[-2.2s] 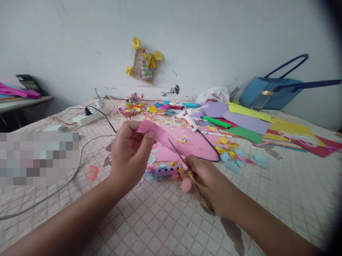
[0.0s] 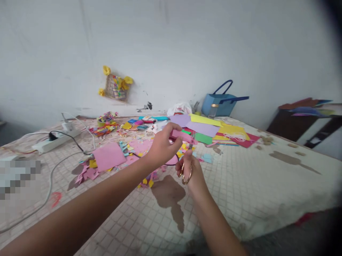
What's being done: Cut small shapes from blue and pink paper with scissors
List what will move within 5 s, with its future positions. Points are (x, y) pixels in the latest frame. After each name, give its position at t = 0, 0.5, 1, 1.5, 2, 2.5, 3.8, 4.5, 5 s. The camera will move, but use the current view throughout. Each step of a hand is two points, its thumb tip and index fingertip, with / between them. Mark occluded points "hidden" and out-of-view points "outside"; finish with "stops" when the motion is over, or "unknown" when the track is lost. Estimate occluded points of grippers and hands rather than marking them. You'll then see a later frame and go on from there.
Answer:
gold-handled scissors: (189, 160) (194, 155) (142, 145) (162, 143) (159, 143) (154, 142) (141, 168) (140, 166) (138, 164)
pink paper strip: (182, 136) (167, 135) (125, 166) (139, 149) (139, 149) (135, 144) (138, 145) (136, 144) (133, 144)
left hand: (178, 138)/(181, 131) (164, 137)/(163, 128) (126, 162)/(132, 141) (135, 160)/(131, 165) (133, 158)/(130, 164) (127, 153)/(125, 160) (128, 157)/(127, 164) (128, 156)/(128, 163) (123, 153)/(124, 157)
right hand: (187, 151)/(180, 165) (194, 150)/(186, 166) (125, 159)/(137, 157) (144, 146)/(154, 147) (144, 147)/(152, 149) (142, 148)/(148, 156) (129, 177)/(141, 172) (131, 175)/(139, 174) (129, 174)/(139, 173)

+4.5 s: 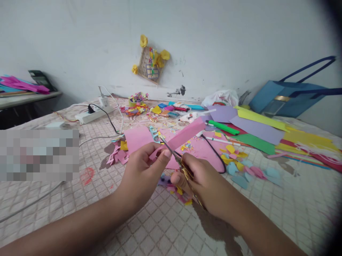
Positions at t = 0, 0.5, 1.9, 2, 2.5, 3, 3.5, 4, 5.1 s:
pink paper strip: (184, 136) (181, 135) (178, 131) (179, 131) (172, 128) (163, 133) (162, 134) (162, 136) (157, 139)
left hand: (171, 151)/(169, 159) (167, 145)/(165, 150) (167, 148)/(165, 156) (168, 148)/(166, 156) (171, 150)/(169, 159) (172, 153)/(170, 165) (167, 150)/(167, 157) (164, 147)/(162, 157) (170, 150)/(166, 157)

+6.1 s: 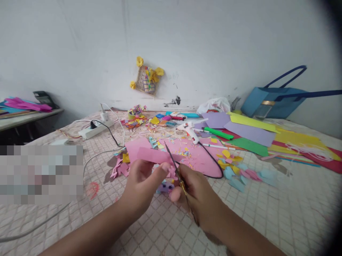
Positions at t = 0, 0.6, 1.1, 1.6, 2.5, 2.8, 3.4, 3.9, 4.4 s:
gold-handled scissors: (180, 179) (180, 178) (192, 171) (245, 157) (250, 150) (232, 147) (203, 157) (210, 154) (191, 169)
pink paper strip: (154, 156) (155, 161) (173, 154) (243, 129) (258, 129) (192, 121) (184, 169) (183, 163) (159, 131)
left hand: (169, 162)/(170, 160) (170, 159)/(173, 163) (188, 151)/(188, 161) (261, 138)/(250, 146) (269, 138)/(256, 141) (205, 128)/(203, 132) (179, 172)/(173, 177) (176, 166)/(170, 172) (151, 144)/(150, 151)
right hand: (166, 187)/(174, 189) (166, 186)/(176, 191) (180, 176)/(176, 175) (247, 149)/(219, 157) (252, 143)/(225, 150) (234, 141)/(215, 152) (185, 165)/(186, 162) (187, 160)/(192, 159) (179, 174)/(187, 176)

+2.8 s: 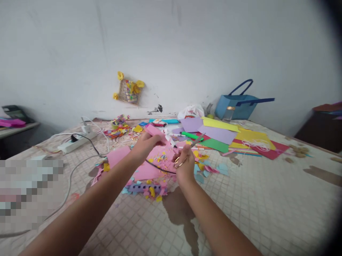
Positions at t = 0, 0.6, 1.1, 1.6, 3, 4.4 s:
gold-handled scissors: (188, 149) (164, 159) (171, 156) (158, 169) (153, 176) (153, 175)
pink paper strip: (156, 132) (152, 170) (151, 166) (129, 142) (145, 155) (144, 155)
left hand: (165, 136)/(165, 140) (149, 173)/(145, 178) (145, 168)/(140, 174) (123, 153)/(122, 159) (136, 163)/(134, 170) (141, 167)/(138, 175)
right hand: (188, 144)/(178, 154) (150, 167)/(155, 164) (154, 163)/(160, 161) (148, 175)/(156, 175) (146, 182)/(153, 184) (148, 181)/(155, 182)

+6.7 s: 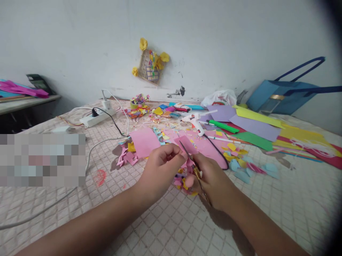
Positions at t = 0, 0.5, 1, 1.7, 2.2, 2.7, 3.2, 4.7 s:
gold-handled scissors: (194, 168) (193, 167) (194, 168) (194, 168) (195, 167) (196, 167) (197, 166) (266, 142)
pink paper strip: (186, 147) (185, 145) (183, 145) (179, 144) (181, 148) (182, 151) (185, 149) (282, 127)
left hand: (186, 155)/(186, 163) (177, 145)/(177, 148) (176, 143)/(177, 150) (176, 144)/(177, 151) (177, 147)/(176, 155) (179, 149)/(177, 157) (183, 151)/(179, 161) (273, 131)/(267, 130)
right hand: (188, 175)/(189, 171) (190, 173)/(191, 174) (190, 175)/(194, 175) (189, 172)/(196, 174) (186, 171)/(196, 174) (188, 171)/(195, 173) (182, 169)/(195, 173) (282, 134)/(242, 140)

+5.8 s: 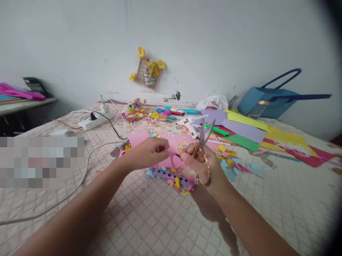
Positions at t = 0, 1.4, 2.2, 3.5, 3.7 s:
gold-handled scissors: (203, 149) (224, 142) hidden (254, 141) (257, 143)
pink rectangular paper sheet: hidden (143, 146) (159, 129) (194, 137) (199, 137)
left hand: (166, 153)/(162, 157) (147, 141)/(138, 131) (152, 128)/(148, 115) (170, 143)/(165, 146) (172, 148)/(167, 151)
right hand: (183, 155)/(191, 155) (203, 142)/(208, 147) unknown

